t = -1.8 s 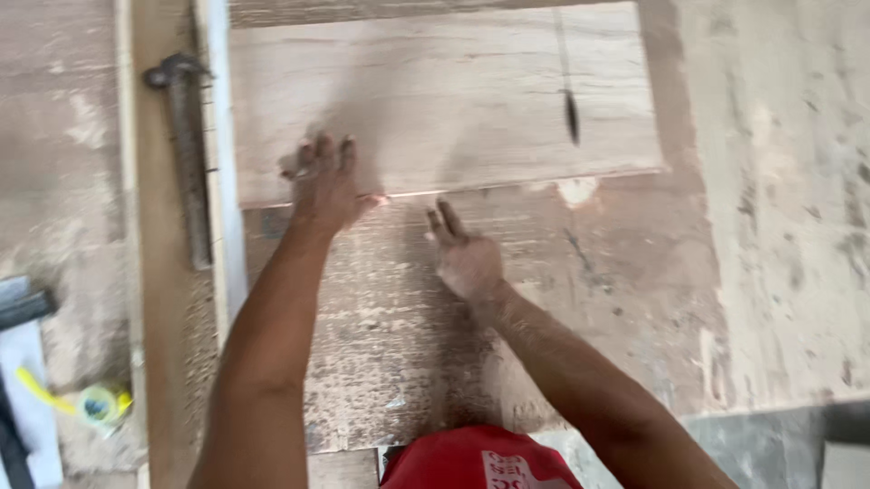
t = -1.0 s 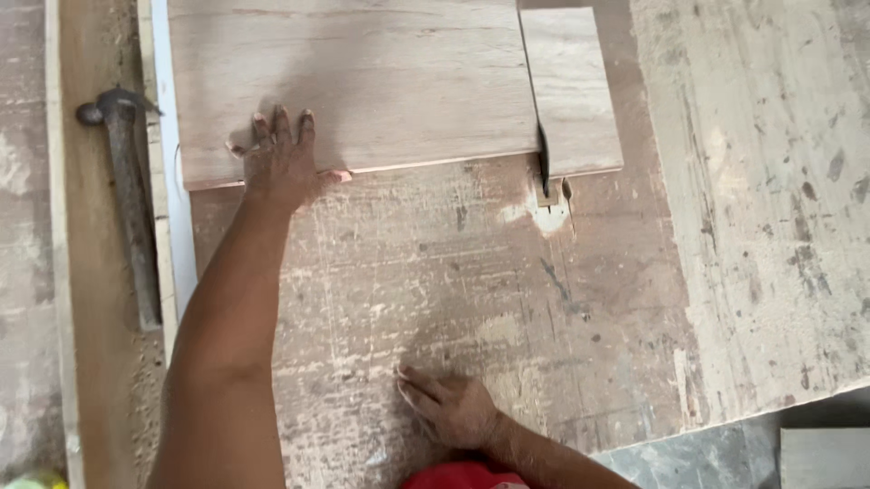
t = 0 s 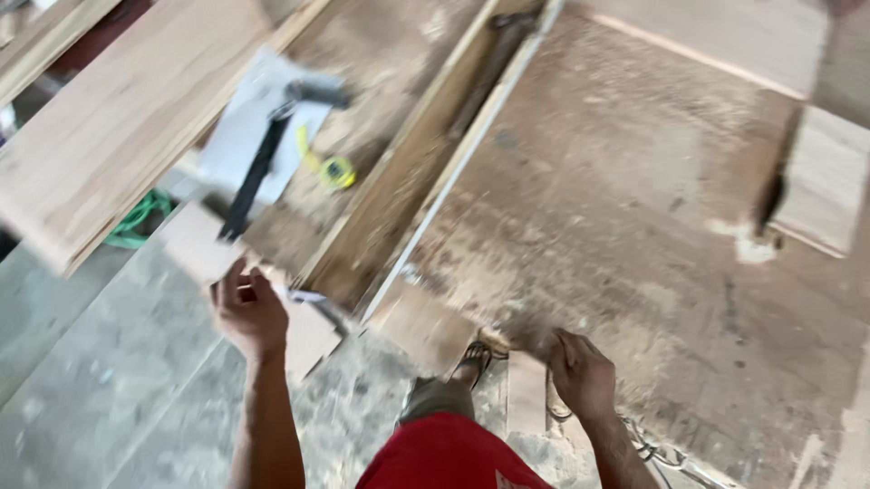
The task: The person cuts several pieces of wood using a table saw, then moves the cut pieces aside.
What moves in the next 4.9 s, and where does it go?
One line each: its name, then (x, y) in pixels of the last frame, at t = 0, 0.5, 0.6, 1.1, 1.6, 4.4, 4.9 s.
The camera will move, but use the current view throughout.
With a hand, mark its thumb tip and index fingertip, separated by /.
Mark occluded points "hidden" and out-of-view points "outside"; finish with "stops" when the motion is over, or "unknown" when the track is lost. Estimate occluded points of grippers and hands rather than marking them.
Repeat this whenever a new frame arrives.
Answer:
long plywood plank: (129, 115) (129, 115) (129, 115) (129, 115) (58, 87) (251, 321) outside
left hand: (252, 272)/(245, 259) (114, 347)/(101, 351) (119, 306)/(79, 316) (101, 245)/(82, 225) (91, 247)/(63, 212) unknown
right hand: (557, 345)/(554, 331) outside/(488, 477) outside/(485, 477) (330, 425)/(344, 415) (266, 391)/(285, 379) (260, 433)/(298, 412) outside

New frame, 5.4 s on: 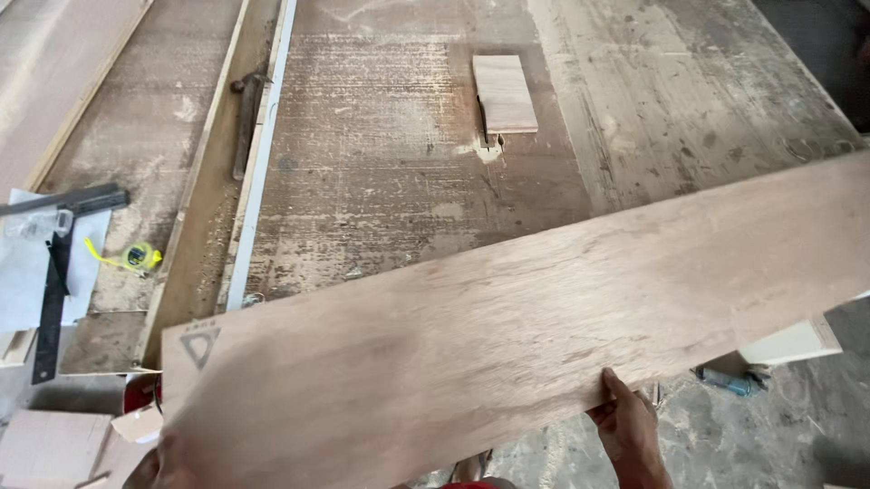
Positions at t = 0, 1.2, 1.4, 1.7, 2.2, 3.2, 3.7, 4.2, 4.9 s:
long plywood plank: (544, 312) (573, 235) (576, 236) (597, 248) (604, 252) (544, 238) (522, 221) (523, 213) (562, 209)
left hand: (166, 426)/(187, 439) (291, 311)/(253, 299) (290, 318)/(255, 311) (328, 315)/(296, 305) (358, 328)/(325, 312) (412, 330)/(384, 281) (399, 294)/(370, 257) (391, 290)/(368, 244) (409, 279)/(385, 242)
right hand: (606, 370)/(609, 373) (567, 280)/(555, 301) (568, 280)/(558, 305) (669, 174)/(709, 137) (761, 95)/(823, 62) (660, 304)/(648, 267) (634, 296)/(623, 258) (625, 285)/(620, 248) (637, 272)/(635, 240)

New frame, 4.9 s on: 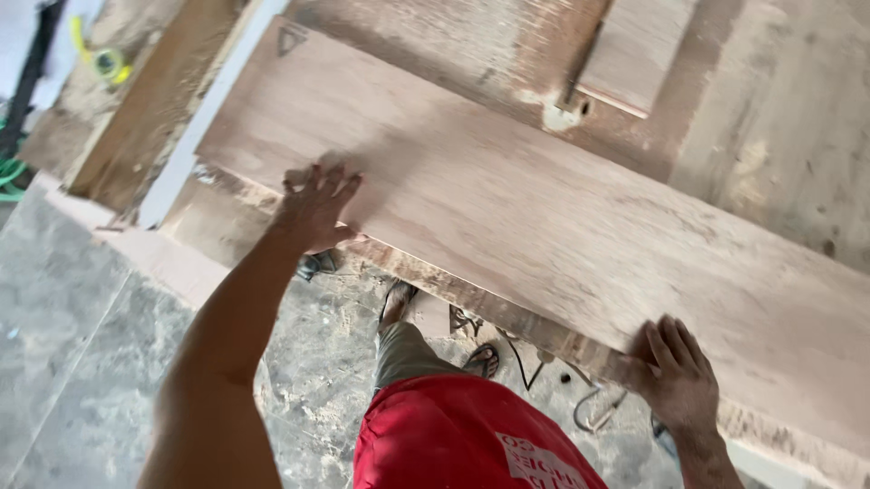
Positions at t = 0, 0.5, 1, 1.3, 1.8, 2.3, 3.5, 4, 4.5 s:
long plywood plank: (585, 244) (587, 209) (603, 198) (608, 187) (624, 170) (633, 137) (646, 61) (665, 36) (737, 38)
left hand: (364, 231)/(361, 173) (375, 205)/(373, 149) (374, 190)/(380, 137) (379, 181)/(386, 128) (392, 158)/(397, 105) (406, 126)/(411, 74) (449, 67)/(445, 7) (454, 41)/outside (459, 36)/outside
right hand: (625, 361)/(649, 328) (638, 333)/(660, 299) (640, 308)/(664, 277) (646, 300)/(667, 267) (654, 276)/(677, 243) (667, 246)/(688, 211) (697, 179)/(705, 147) (702, 160)/(711, 123) (709, 152)/(714, 118)

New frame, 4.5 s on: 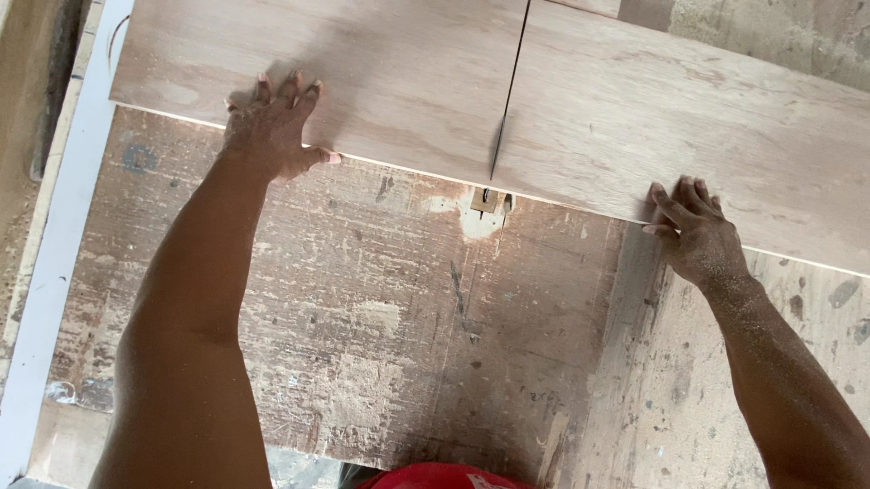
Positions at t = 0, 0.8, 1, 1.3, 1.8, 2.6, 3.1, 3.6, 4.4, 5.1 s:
long plywood plank: (666, 122) (736, 142) (728, 146) (731, 152) (763, 326) outside outside (370, 480) (455, 446) (520, 374)
plywood panel with triangle stamp: (313, 71) (320, 23) (327, 3) outside (390, 7) stops
left hand: (336, 157)/(318, 84) (341, 117)/(325, 44) (352, 85)/(334, 13) (368, 39)/outside (284, 30)/(259, 63) outside outside (33, 444)/(25, 443) outside/(226, 417) (255, 416)/(249, 346)
right hand: (655, 226)/(655, 188) (736, 229)/(738, 207) (745, 147)/(766, 157) (712, 144)/(757, 153) (731, 359)/(777, 361) outside outside outside outside (587, 471)/(597, 444)

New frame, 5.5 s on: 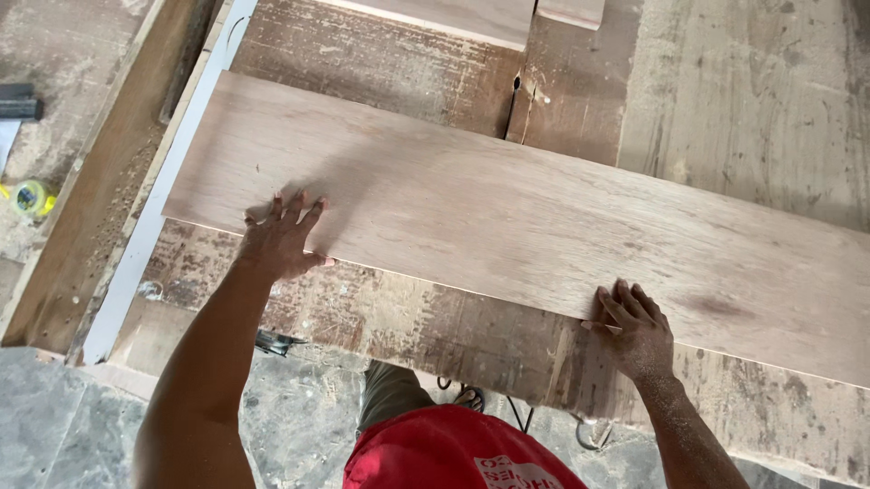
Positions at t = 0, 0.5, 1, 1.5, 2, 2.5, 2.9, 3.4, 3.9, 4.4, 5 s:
long plywood plank: (530, 228) (532, 176) (529, 126) (528, 96) (530, 74) (659, 88) (679, 128) (664, 130) (657, 287) (547, 369) (436, 317)
plain plywood panel: hidden hidden hidden hidden hidden (386, 18) outside outside (447, 1) stops
left hand: (323, 260)/(323, 204) (338, 207)/(338, 155) (353, 158)/(352, 106) (362, 128)/(361, 78) (373, 109)/(367, 55) (377, 97)/(372, 43) (383, 70)/(379, 18) (387, 13)/outside (387, 316)/(377, 327) (351, 427)/(346, 414) (187, 320)/(151, 298)
right hand: (588, 323)/(598, 291) (597, 272)/(606, 239) (607, 225)/(612, 191) (614, 196)/(613, 161) (611, 175)/(617, 140) (616, 163)/(620, 128) (686, 185)/(691, 177) (660, 122)/(698, 134) (617, 314)/(660, 317) (526, 437)/(568, 472) (411, 377)/(396, 374)

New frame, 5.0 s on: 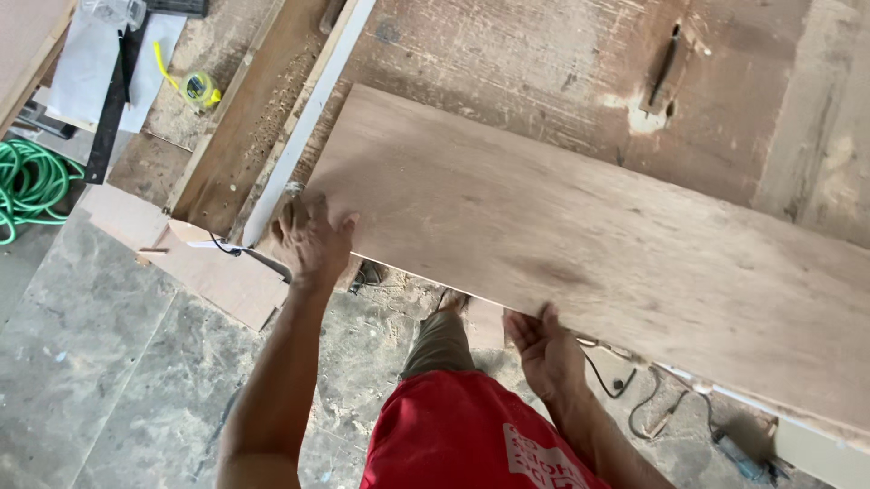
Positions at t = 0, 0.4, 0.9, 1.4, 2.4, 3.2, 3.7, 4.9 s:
long plywood plank: (598, 251) (583, 227) (615, 237) (639, 199) (666, 112) (680, 42) (687, 17) outside
left hand: (350, 221)/(322, 196) (462, 285)/(466, 222) (492, 281)/(494, 221) (499, 240)/(503, 186) (534, 153)/(539, 100) (558, 86)/(562, 36) (568, 62)/(572, 13) outside
right hand: (553, 309)/(537, 304) (655, 357)/(692, 319) (680, 353)/(699, 323) (692, 311)/(711, 281) (714, 221)/(736, 190) (736, 154)/(752, 122) (741, 128)/(758, 99) (838, 154)/(852, 179)

